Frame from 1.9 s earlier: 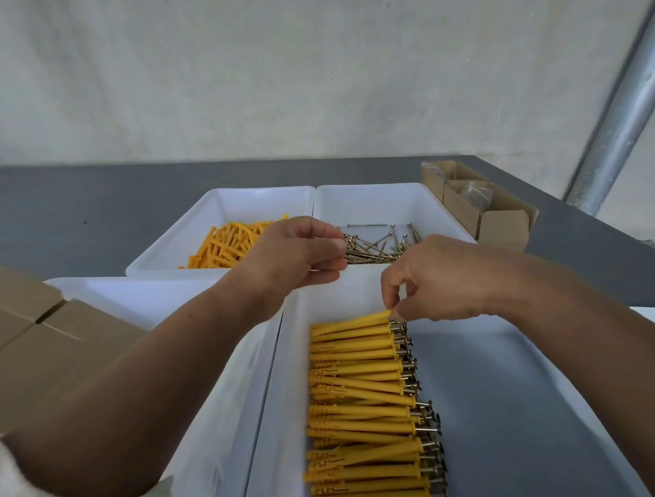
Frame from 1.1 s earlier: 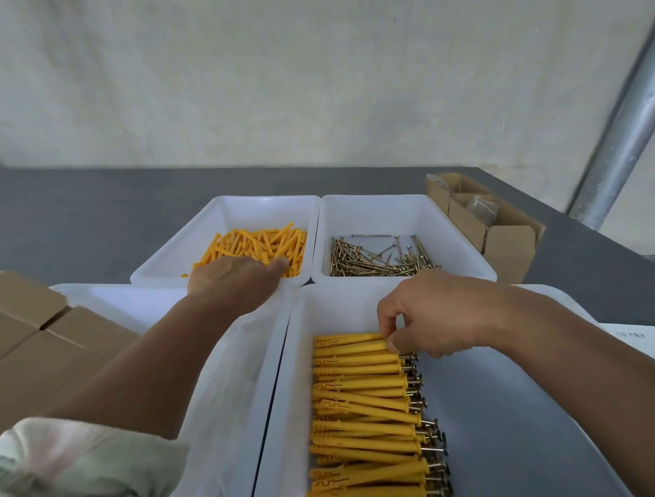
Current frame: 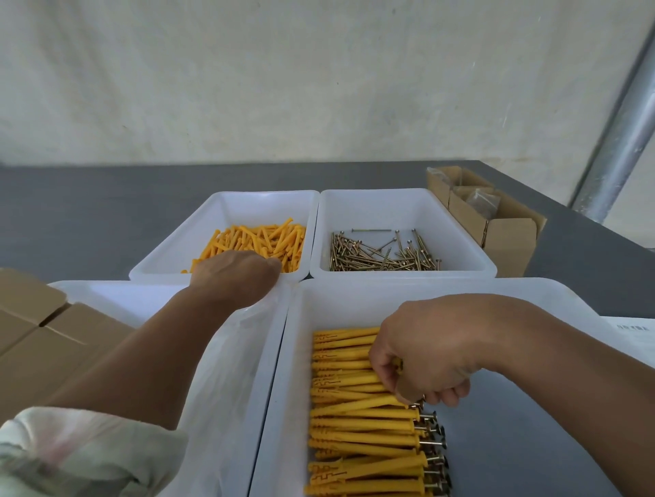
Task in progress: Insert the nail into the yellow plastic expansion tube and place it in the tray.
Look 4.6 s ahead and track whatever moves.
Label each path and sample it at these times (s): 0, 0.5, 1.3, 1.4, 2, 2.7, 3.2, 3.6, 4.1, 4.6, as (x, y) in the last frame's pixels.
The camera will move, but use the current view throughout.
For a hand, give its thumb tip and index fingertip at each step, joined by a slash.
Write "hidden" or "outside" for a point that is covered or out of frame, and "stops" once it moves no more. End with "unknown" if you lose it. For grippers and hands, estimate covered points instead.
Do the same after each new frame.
yellow plastic expansion tube: hidden hidden hidden hidden hidden hidden hidden hidden (261, 218) (282, 229)
left hand: (266, 256)/(254, 280) (265, 257)/(253, 280) (265, 258)/(253, 282) (265, 258)/(253, 281) (256, 262)/(260, 279) (257, 235)/(236, 242) (276, 254)/(282, 253) (281, 259)/(286, 232) (267, 225)/(279, 209) (281, 228)/(294, 217)
right hand: (400, 389)/(398, 393) (402, 410)/(407, 402) (374, 250)/(386, 259) (372, 250)/(376, 260) (387, 236)/(379, 218) (405, 230)/(394, 208) (395, 238)/(381, 217) (393, 244)/(379, 220) (395, 245)/(382, 219) (390, 234)/(389, 203)

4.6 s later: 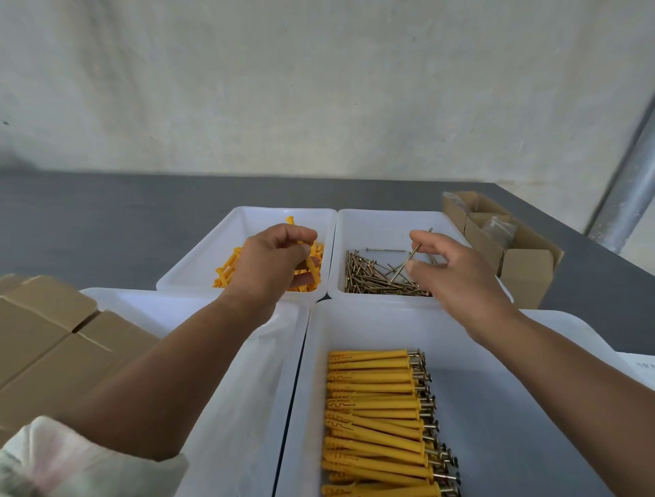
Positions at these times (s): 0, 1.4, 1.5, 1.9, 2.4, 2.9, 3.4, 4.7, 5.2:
long metal nail: (409, 258) (397, 267) (398, 268) (393, 274) (384, 286) hidden hidden hidden hidden
yellow plastic expansion tube: (303, 250) (339, 286) (341, 287) (347, 291) (351, 296) (354, 305) (363, 319) (369, 355) hidden
left hand: (302, 249)/(315, 239) (333, 289)/(363, 271) (335, 290)/(365, 273) (338, 296)/(370, 286) (342, 301)/(370, 291) (351, 309)/(373, 298) (348, 294)/(367, 285) (298, 274)/(306, 276) (298, 272)/(307, 267)
right hand: (407, 260)/(408, 229) (413, 258)/(388, 255) (411, 260)/(387, 258) (406, 264)/(382, 263) (391, 281)/(364, 277) (363, 300)/(357, 297) (398, 326)/(397, 333) (395, 280)/(406, 305) (371, 277)/(378, 300)

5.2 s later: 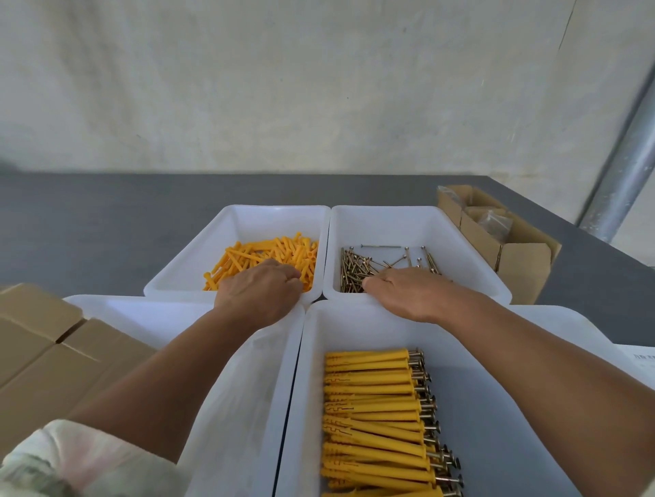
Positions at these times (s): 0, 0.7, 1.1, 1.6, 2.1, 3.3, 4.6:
long metal nail: hidden (380, 252) (411, 263) (406, 260) (400, 268) (391, 286) hidden
yellow plastic expansion tube: hidden (259, 244) (305, 257) (341, 291) (339, 294) (346, 304) (359, 390)
left hand: (292, 272)/(301, 266) (269, 254)/(263, 226) (301, 248)/(311, 227) (340, 289)/(366, 267) (337, 291)/(374, 272) (350, 301)/(374, 287) (277, 275)/(294, 271)
right hand: (367, 275)/(375, 299) (389, 254)/(368, 234) (409, 247)/(405, 225) (413, 259)/(385, 245) (408, 260)/(375, 258) (391, 277)/(362, 271) (386, 380)/(390, 381)

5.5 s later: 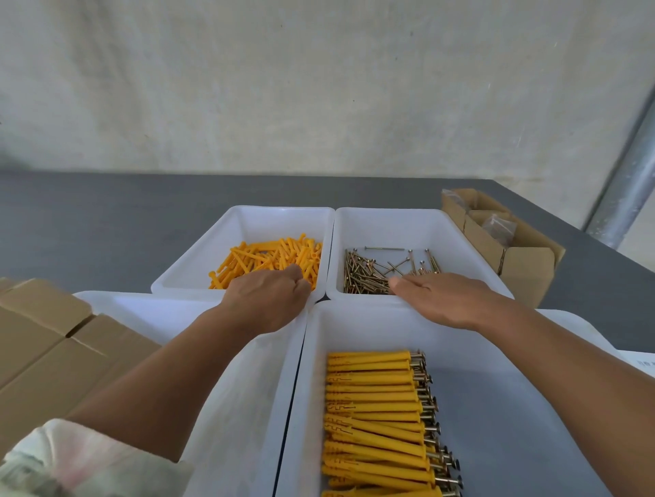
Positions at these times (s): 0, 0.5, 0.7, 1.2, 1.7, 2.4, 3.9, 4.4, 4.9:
long metal nail: hidden hidden hidden hidden (397, 267) (392, 253) (372, 279) (376, 309) hidden
yellow plastic expansion tube: hidden hidden hidden (290, 255) (339, 258) (301, 297) (321, 310) (332, 326) (365, 346)
left hand: (303, 273)/(296, 289) (308, 276)/(300, 302) (305, 273)/(298, 289) (289, 257)/(292, 247) (308, 248)/(313, 250) (326, 257)/(331, 248) (359, 288)/(360, 267) (373, 315)/(375, 280) (327, 274)/(333, 267)
right hand: (389, 273)/(388, 284) (390, 276)/(417, 307) (391, 279)/(427, 304) (417, 284)/(406, 285) (422, 257)/(402, 259) (429, 229)/(413, 231) (387, 265)/(367, 264) (376, 310)/(357, 309) (413, 335)/(404, 340)

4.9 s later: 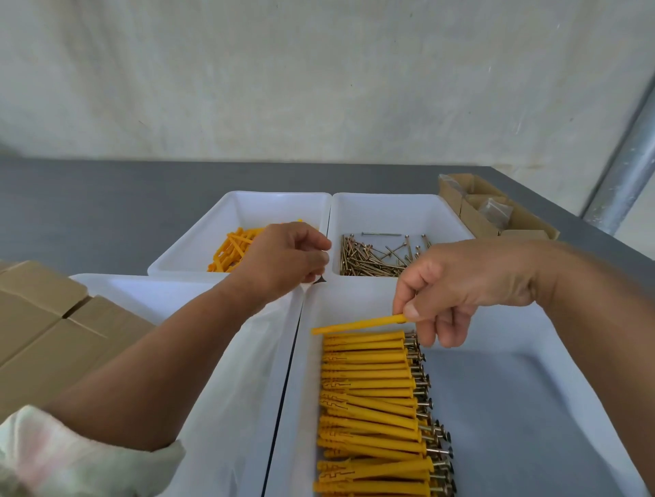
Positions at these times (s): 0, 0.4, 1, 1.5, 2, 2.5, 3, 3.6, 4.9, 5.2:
yellow plastic expansion tube: (359, 325) (363, 375) (365, 357) hidden hidden hidden hidden hidden hidden hidden
long metal nail: hidden hidden hidden hidden hidden hidden hidden (418, 249) (397, 224) (392, 232)
yellow plastic expansion tube: hidden hidden hidden hidden hidden (264, 246) (330, 248) (358, 291) (360, 303) (360, 303)
left hand: (322, 256)/(329, 249) (287, 251)/(290, 249) (295, 251)/(271, 282) (294, 252)/(274, 283) (278, 257)/(273, 273) (278, 248)/(277, 241) (323, 221)/(322, 230) (367, 266)/(364, 265) (378, 280)/(382, 267) (378, 280)/(382, 268)
right hand: (406, 314)/(398, 319) (402, 354)/(397, 357) (399, 338)/(394, 347) (389, 253)/(396, 259) (385, 256)/(403, 268) (385, 258)/(405, 268) (384, 259)/(406, 266) (407, 239)/(404, 225) (392, 213)/(404, 182) (385, 223)/(396, 196)

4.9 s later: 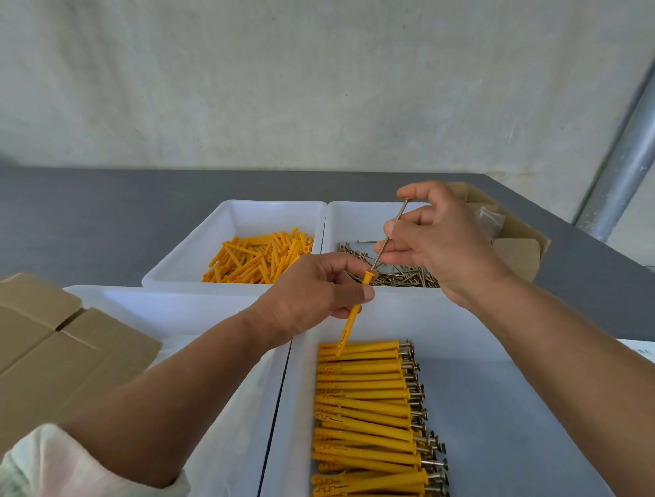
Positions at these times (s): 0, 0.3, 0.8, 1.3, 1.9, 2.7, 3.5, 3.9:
long metal nail: (390, 234) (385, 242) (377, 260) (371, 268) hidden hidden hidden hidden
yellow plastic expansion tube: (354, 313) (354, 313) (353, 313) (355, 317) (360, 353) (364, 387) (361, 385) hidden
left hand: (372, 290)/(376, 276) (372, 289)/(376, 278) (372, 290)/(365, 282) (372, 297)/(360, 281) (366, 285)/(364, 275) (265, 264)/(262, 278) (288, 262)/(265, 294) (288, 263)/(264, 293)
right hand: (384, 223)/(396, 193) (378, 233)/(389, 206) (379, 238)/(376, 234) (377, 259)/(355, 266) (394, 327)/(390, 331) (415, 376)/(409, 375) (374, 255)/(405, 281) (381, 266)/(397, 275)

